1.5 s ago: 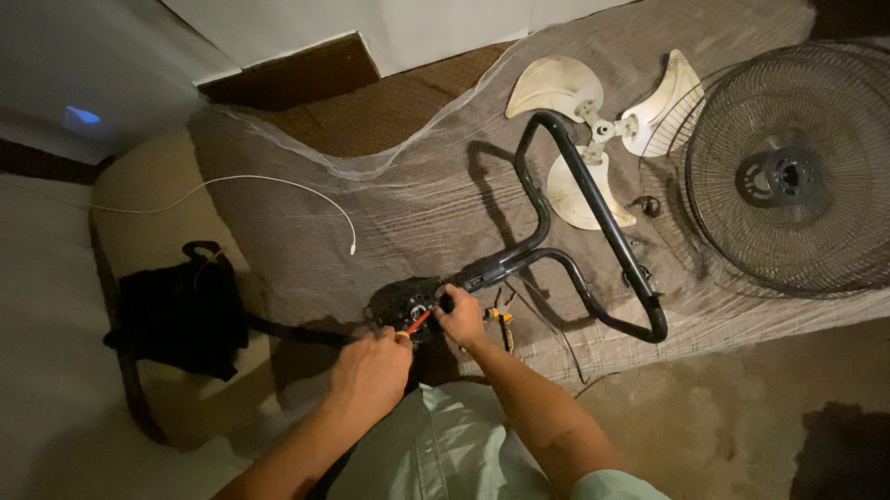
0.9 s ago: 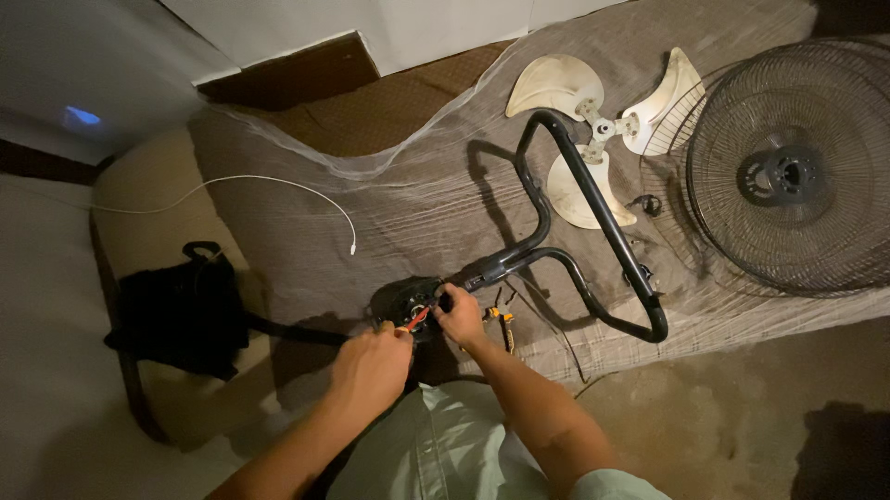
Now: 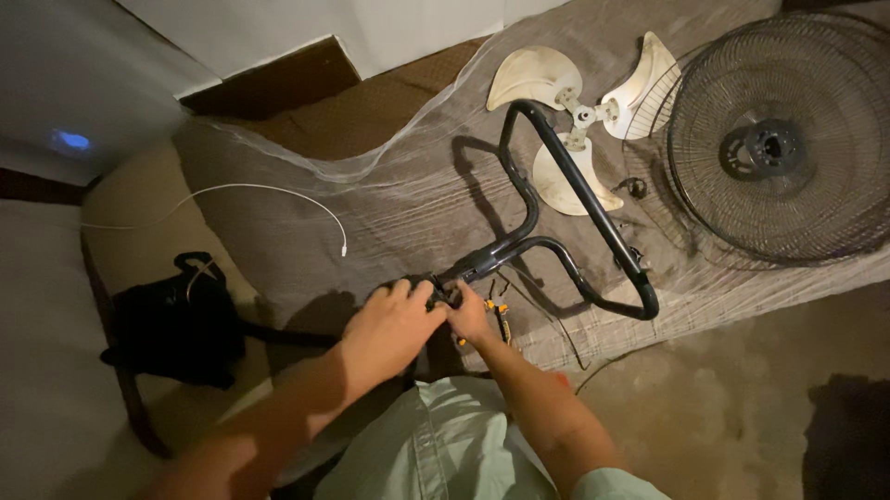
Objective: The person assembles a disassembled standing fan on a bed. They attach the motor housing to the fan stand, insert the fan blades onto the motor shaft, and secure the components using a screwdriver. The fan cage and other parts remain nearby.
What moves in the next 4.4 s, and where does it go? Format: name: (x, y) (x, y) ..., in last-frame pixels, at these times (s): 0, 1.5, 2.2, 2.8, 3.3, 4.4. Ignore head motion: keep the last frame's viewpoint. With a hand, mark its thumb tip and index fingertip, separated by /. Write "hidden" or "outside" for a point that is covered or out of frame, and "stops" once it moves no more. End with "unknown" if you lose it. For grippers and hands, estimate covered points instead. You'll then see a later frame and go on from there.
left hand: (432, 334)/(436, 308) (434, 328)/(432, 314) (431, 317)/(427, 311) (432, 335)/(432, 308) (435, 322)/(429, 308) (442, 336)/(443, 329)
right hand: (437, 304)/(447, 285) (435, 303)/(444, 291) (434, 304)/(447, 295) (423, 320)/(422, 309) (426, 309)/(440, 297) (434, 326)/(437, 309)

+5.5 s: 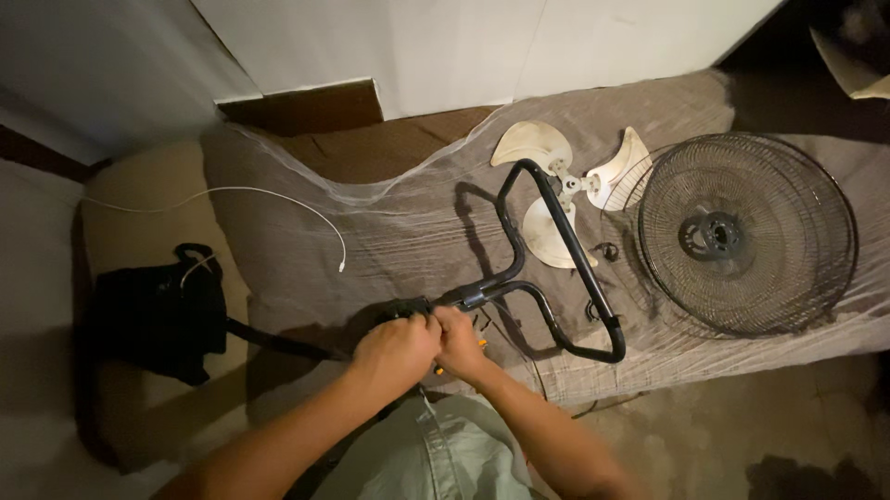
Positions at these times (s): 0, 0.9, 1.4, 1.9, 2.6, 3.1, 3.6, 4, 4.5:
orange and red screwdriver: hidden hidden hidden (306, 332) (395, 322) (355, 339) (341, 351) (358, 354) (373, 357)
small metal screw: hidden hidden hidden hidden hidden (395, 376) (387, 354) hidden hidden
left hand: (425, 344)/(423, 332) (427, 337)/(425, 329) (422, 337)/(422, 329) (265, 320)/(269, 308) (408, 324)/(394, 305) (393, 340)/(379, 330) (377, 352)/(364, 332) (376, 340)/(374, 336) (395, 345)/(389, 337)
right hand: (420, 329)/(434, 328) (417, 332)/(432, 326) (416, 332)/(431, 322) (459, 329)/(453, 324) (427, 309)/(415, 307) (486, 297)/(413, 319) (480, 319)/(450, 327) (426, 352)/(435, 341) (420, 350)/(430, 338)

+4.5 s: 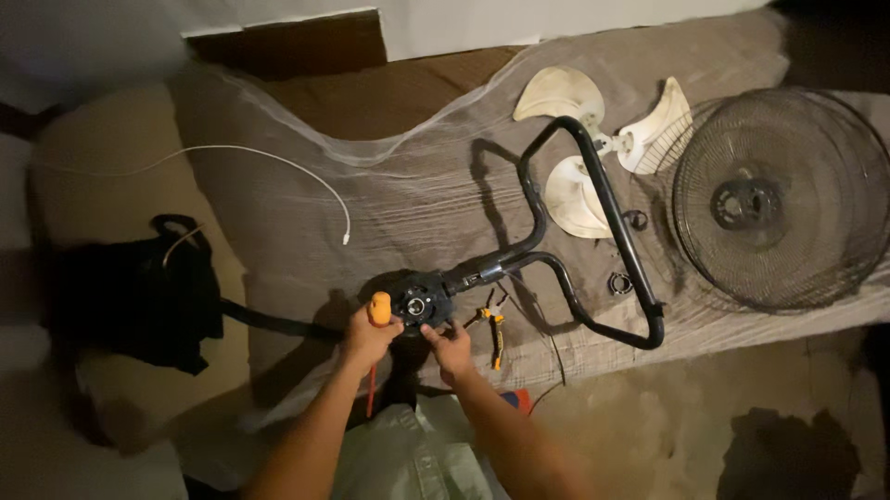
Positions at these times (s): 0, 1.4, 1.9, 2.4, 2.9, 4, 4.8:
orange and red screwdriver: (377, 337) (395, 334) (400, 330) (400, 328) (371, 327) (395, 339) (397, 340)
left hand: (401, 326)/(394, 316) (415, 315)/(403, 310) (418, 317)/(395, 316) (419, 316)/(396, 310) (389, 316)/(356, 313) (397, 350)/(380, 326) (401, 354)/(383, 326)
right hand: (425, 328)/(434, 314) (415, 327)/(455, 314) (418, 330)/(446, 314) stops

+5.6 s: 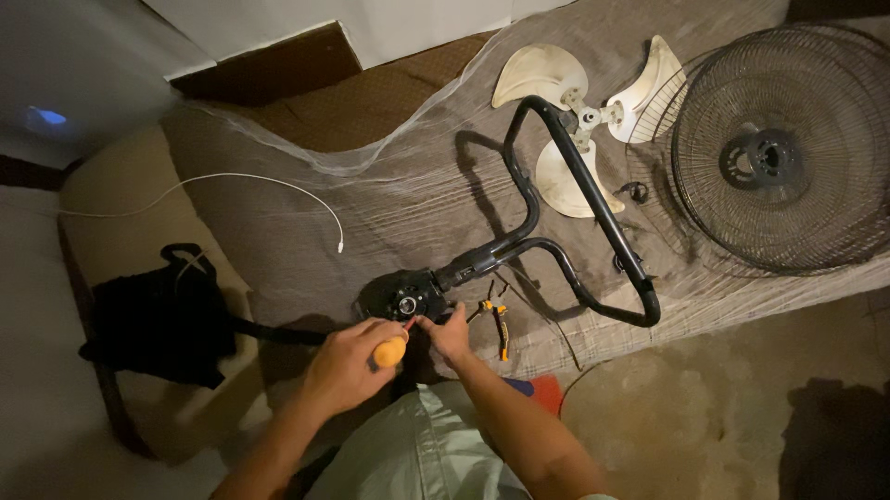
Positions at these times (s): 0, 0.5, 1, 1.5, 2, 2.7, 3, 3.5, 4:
orange and red screwdriver: (395, 344) (430, 329) (426, 324) (419, 342) (440, 347) (456, 344) (459, 344) (450, 335) (440, 329)
left hand: (395, 364)/(403, 331) (409, 338)/(442, 326) (413, 329)/(429, 300) (415, 347)/(419, 335) (421, 347)/(432, 328) (426, 319)/(424, 312) (430, 306)/(429, 302) (429, 316)/(424, 308) (435, 317)/(429, 312)
right hand: (420, 319)/(449, 306) (458, 330)/(455, 294) (431, 346)/(441, 327) (416, 361)/(429, 330) (426, 361)/(431, 335) (470, 366)/(476, 338) (479, 372)/(466, 345) (457, 348)/(458, 338) (441, 351)/(438, 331)

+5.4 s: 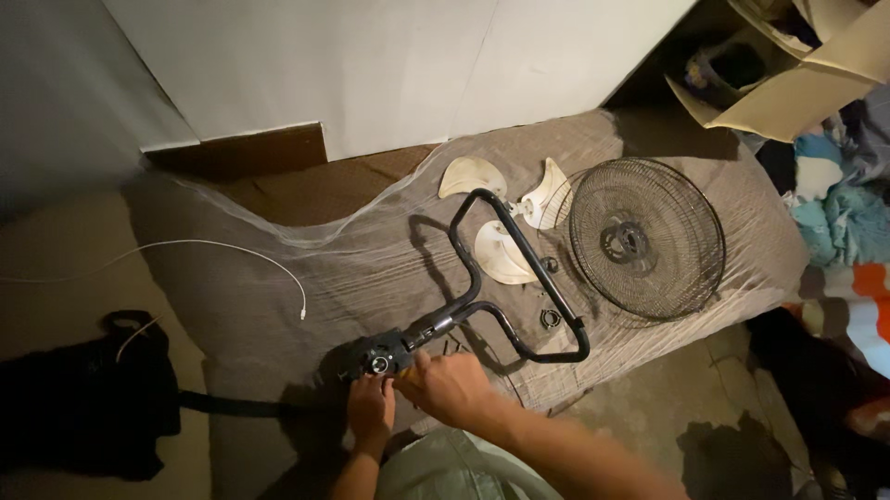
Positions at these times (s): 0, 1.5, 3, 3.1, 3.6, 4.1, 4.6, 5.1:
orange and red screwdriver: (405, 375) (404, 373) (395, 388) (395, 388) (400, 384) (409, 395) (404, 383) (389, 380)
right hand: (399, 386)/(418, 378) (394, 380)/(411, 379) (391, 407)/(403, 385) (390, 405)/(407, 384) (392, 404)/(408, 381) (414, 423)/(388, 404) (413, 406)/(414, 382) (385, 385)/(413, 386)

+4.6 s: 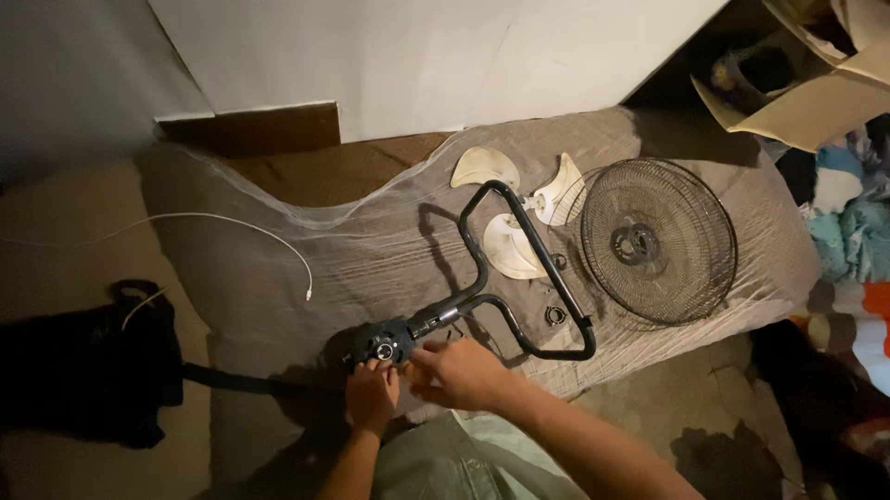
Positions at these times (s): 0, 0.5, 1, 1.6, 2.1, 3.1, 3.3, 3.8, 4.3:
orange and red screwdriver: (410, 369) (395, 365) (409, 374) (425, 385) (399, 380) (403, 378) (392, 383) (384, 410) (384, 410)
left hand: (392, 370)/(388, 363) (389, 372)/(384, 346) (399, 380)/(410, 361) (424, 392)/(411, 372) (407, 403)/(395, 392) (412, 409)/(399, 386) (388, 401)/(378, 394) (386, 452)/(379, 442) (385, 457)/(379, 438)
right hand: (417, 393)/(421, 369) (391, 370)/(419, 374) (417, 370)/(412, 371) (383, 377)/(382, 379) (364, 370)/(378, 380) (364, 378)/(372, 372) (364, 377)/(373, 372) (368, 374)/(375, 380) (366, 375)/(376, 381)

